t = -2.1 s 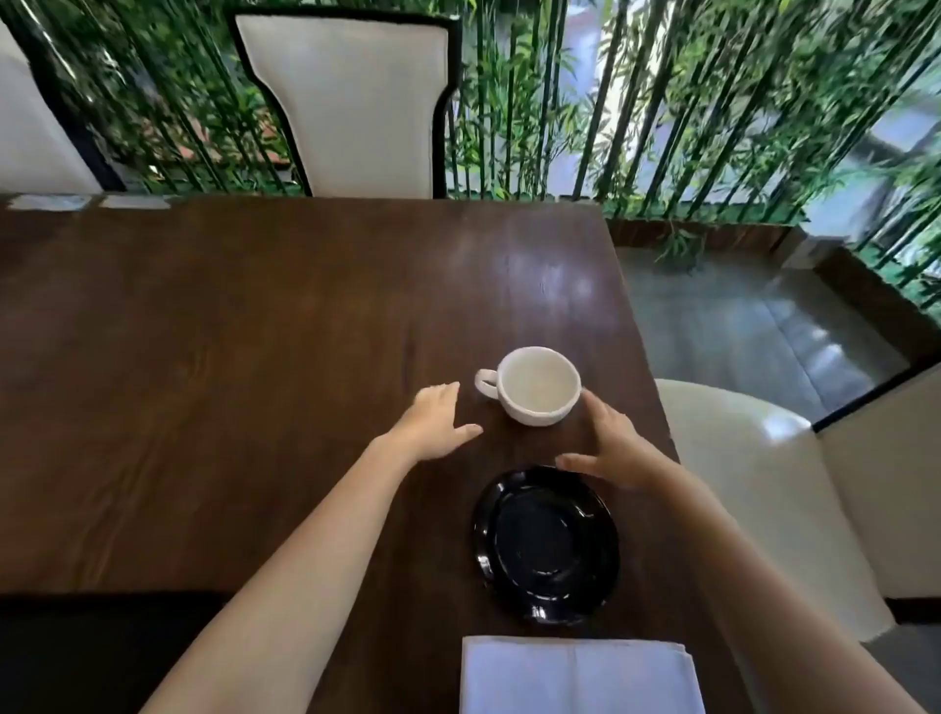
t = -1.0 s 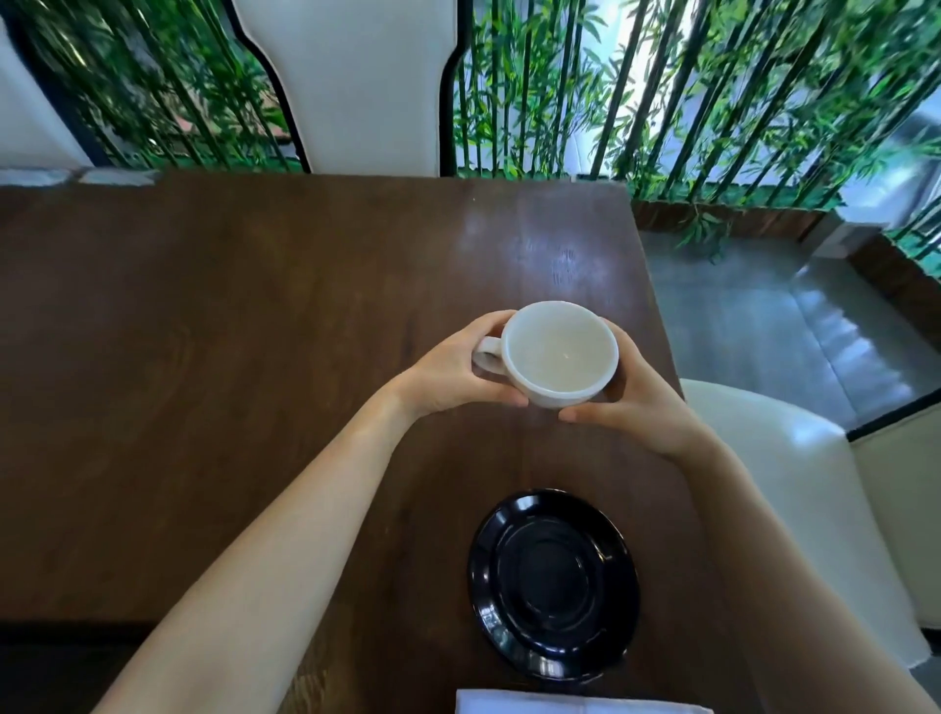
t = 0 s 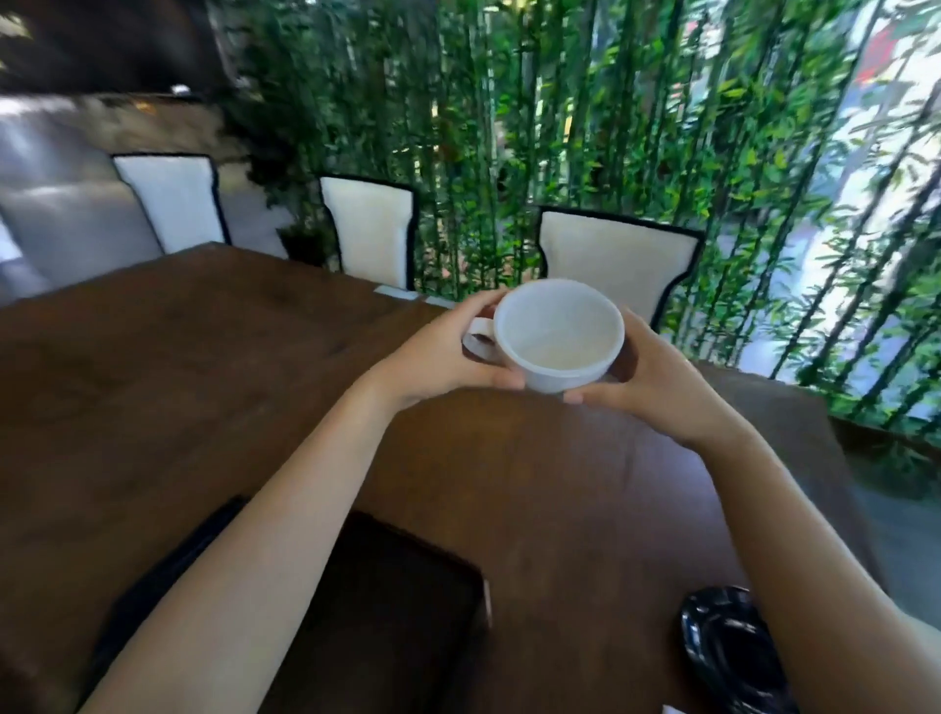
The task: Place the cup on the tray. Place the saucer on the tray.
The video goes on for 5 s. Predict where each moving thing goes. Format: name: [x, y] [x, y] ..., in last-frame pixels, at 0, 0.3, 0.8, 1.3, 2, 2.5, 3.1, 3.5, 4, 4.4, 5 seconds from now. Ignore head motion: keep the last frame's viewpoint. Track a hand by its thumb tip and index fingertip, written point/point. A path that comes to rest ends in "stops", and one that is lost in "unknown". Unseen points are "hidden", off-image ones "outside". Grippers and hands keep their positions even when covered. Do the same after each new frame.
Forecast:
white cup: [557, 334] [372, 402] [310, 523] [320, 531] stops
black saucer: [740, 649] [740, 649] [740, 649] [740, 649] [740, 649] [740, 649] [740, 649] [740, 649] [765, 663] [773, 636] [650, 439]
left hand: [528, 381]/[518, 293] [341, 448]/[340, 376] [284, 561]/[283, 502] [288, 567]/[292, 508] [318, 439]/[324, 420] [550, 409]/[550, 391] [731, 561]/[719, 510] [701, 629]/[697, 579] [698, 634]/[694, 580] [699, 616]/[704, 569] [565, 430]/[583, 390]
right hand: [557, 400]/[573, 297] [367, 461]/[377, 369] [309, 571]/[313, 497] [311, 574]/[329, 501] [426, 475]/[431, 442] [663, 482]/[675, 435] [789, 626]/[808, 564] [791, 693]/[808, 624] [795, 694]/[806, 619] [806, 665]/[792, 586] [693, 449]/[655, 390]

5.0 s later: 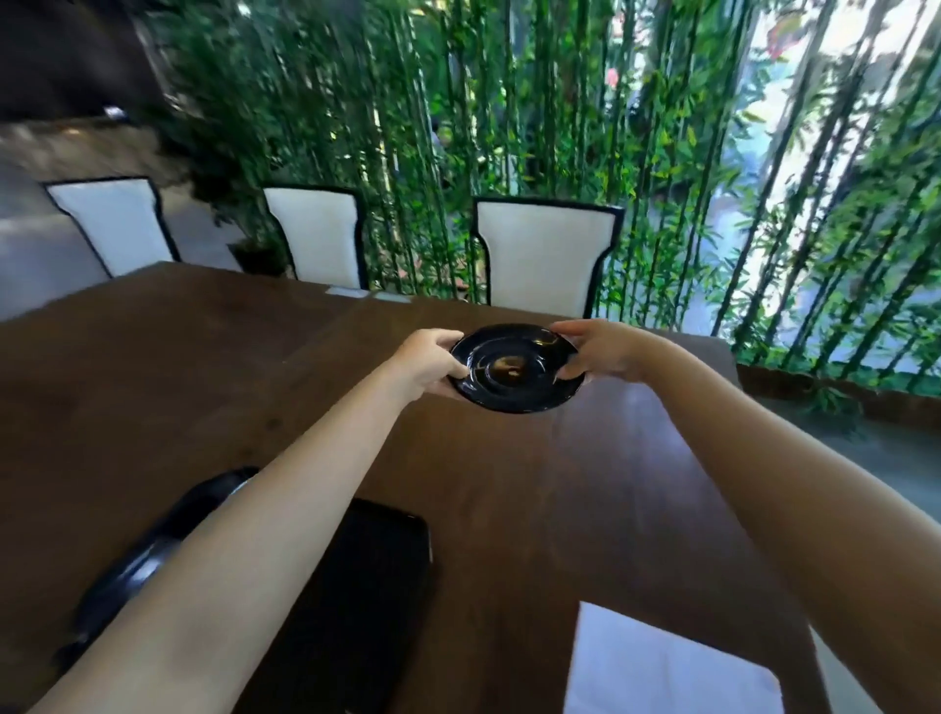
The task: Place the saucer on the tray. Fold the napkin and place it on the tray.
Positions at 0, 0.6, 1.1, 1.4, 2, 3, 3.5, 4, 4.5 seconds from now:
black saucer: [515, 368] [328, 387] [342, 514] [342, 541] [335, 561] stops
white cloth napkin: [669, 677] [669, 677] [669, 677] [669, 677] [669, 677] [669, 677] [669, 677] [669, 677] outside
left hand: [463, 378]/[478, 344] [278, 405]/[273, 363] [304, 539]/[293, 498] [309, 562]/[296, 525] [301, 572]/[294, 540] [471, 418]/[478, 403] [654, 492]/[656, 466] [639, 623]/[638, 595] [618, 641]/[616, 628]
right hand: [565, 380]/[538, 338] [385, 384]/[367, 336] [388, 508]/[372, 464] [387, 530]/[373, 488] [372, 554]/[367, 506] [558, 453]/[549, 432] [740, 545]/[737, 499] [741, 673]/[732, 630] [751, 704]/[741, 676]

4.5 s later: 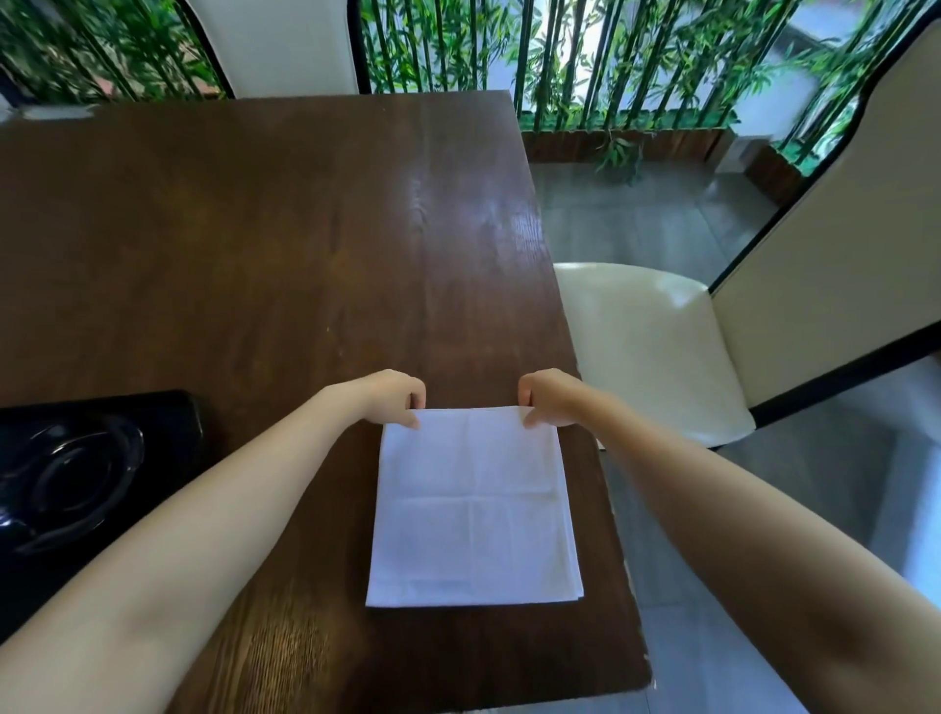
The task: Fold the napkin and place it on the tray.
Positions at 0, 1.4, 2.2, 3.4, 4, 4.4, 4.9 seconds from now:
white cloth napkin: [473, 501] [454, 440] [454, 441] [412, 417] [423, 449] stops
left hand: [419, 422]/[417, 412] [385, 418]/[385, 403] [393, 429]/[352, 392] [367, 351]/[380, 348] [397, 492]/[404, 484] [391, 479]/[386, 464] [419, 456]/[390, 423]
right hand: [529, 422]/[524, 404] [506, 414]/[508, 395] [486, 439]/[502, 393] [434, 329]/[418, 333] [471, 447]/[470, 449] [479, 473]/[472, 463] [431, 448]/[434, 401]

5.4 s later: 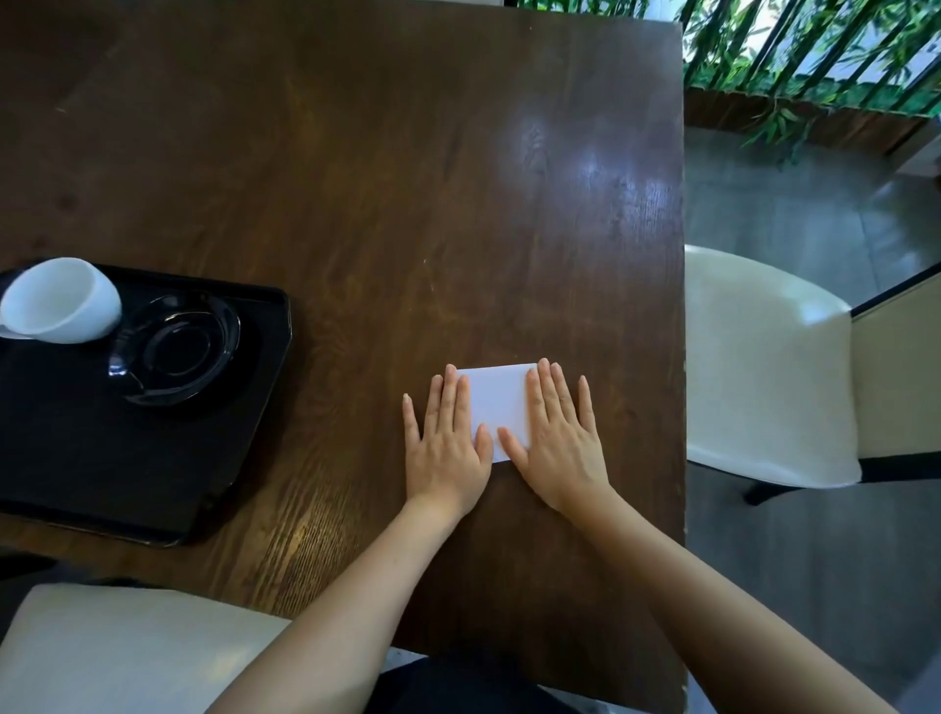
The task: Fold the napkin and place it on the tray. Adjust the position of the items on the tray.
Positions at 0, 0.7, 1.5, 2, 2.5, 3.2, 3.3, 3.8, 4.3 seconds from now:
white cloth napkin: [497, 411] [503, 418] [533, 287] [109, 119] outside [30, 443] [39, 443] [35, 450] [20, 454]
left hand: [484, 420]/[457, 374] [465, 414]/[435, 392] [504, 289]/[500, 269] outside/[69, 135] outside outside outside/[20, 430] [8, 437]/[13, 415] outside
right hand: [502, 422]/[536, 369] [529, 443]/[548, 405] [591, 241]/[584, 298] [218, 32]/[242, 143] outside [71, 473]/[96, 441] [73, 474]/[88, 446] [60, 480]/[93, 478] [61, 325]/[84, 288]

